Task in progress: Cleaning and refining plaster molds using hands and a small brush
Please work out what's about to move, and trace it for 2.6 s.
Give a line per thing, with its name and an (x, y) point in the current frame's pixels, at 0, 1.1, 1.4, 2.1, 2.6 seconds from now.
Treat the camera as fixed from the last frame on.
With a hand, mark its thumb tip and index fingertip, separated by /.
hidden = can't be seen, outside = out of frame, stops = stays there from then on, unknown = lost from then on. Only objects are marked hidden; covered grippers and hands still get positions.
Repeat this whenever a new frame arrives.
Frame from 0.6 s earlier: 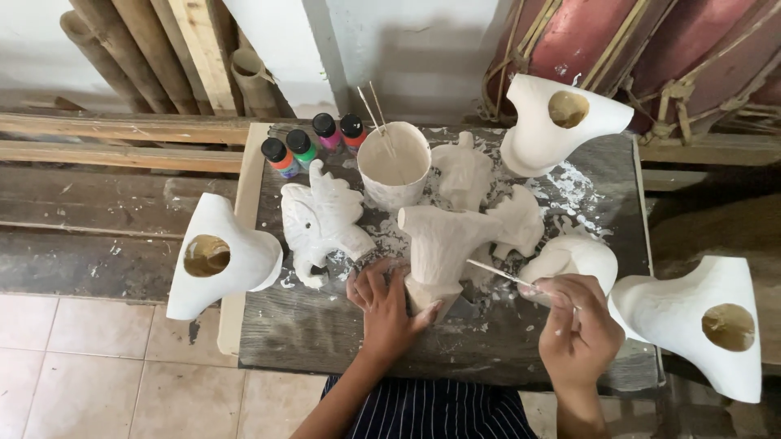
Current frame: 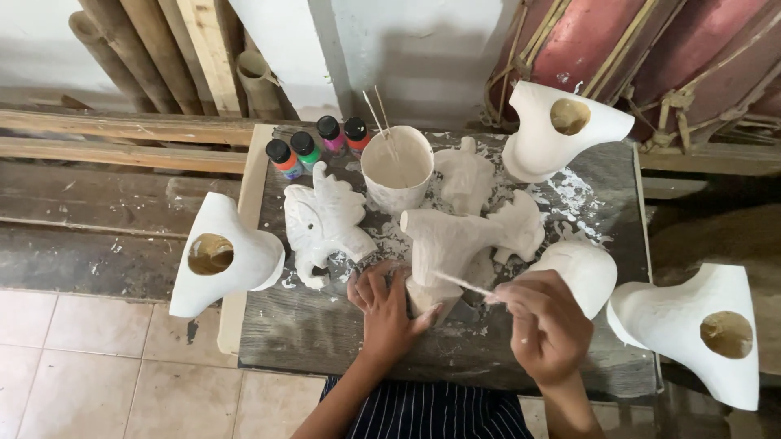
small thin white brush: (478, 290) (442, 286) (467, 212) (498, 308) hidden
white plaster torso mold: (441, 250) (442, 247) (443, 250) (442, 254) (448, 269)
left hand: (440, 308)/(403, 268) (442, 309)/(403, 267) (444, 309)/(406, 270) (443, 318)/(409, 273) (451, 323)/(408, 289)
right hand: (510, 301)/(497, 295) (460, 286)/(459, 292) (515, 218)/(502, 219) (500, 298)/(494, 307) (426, 338)/(450, 301)

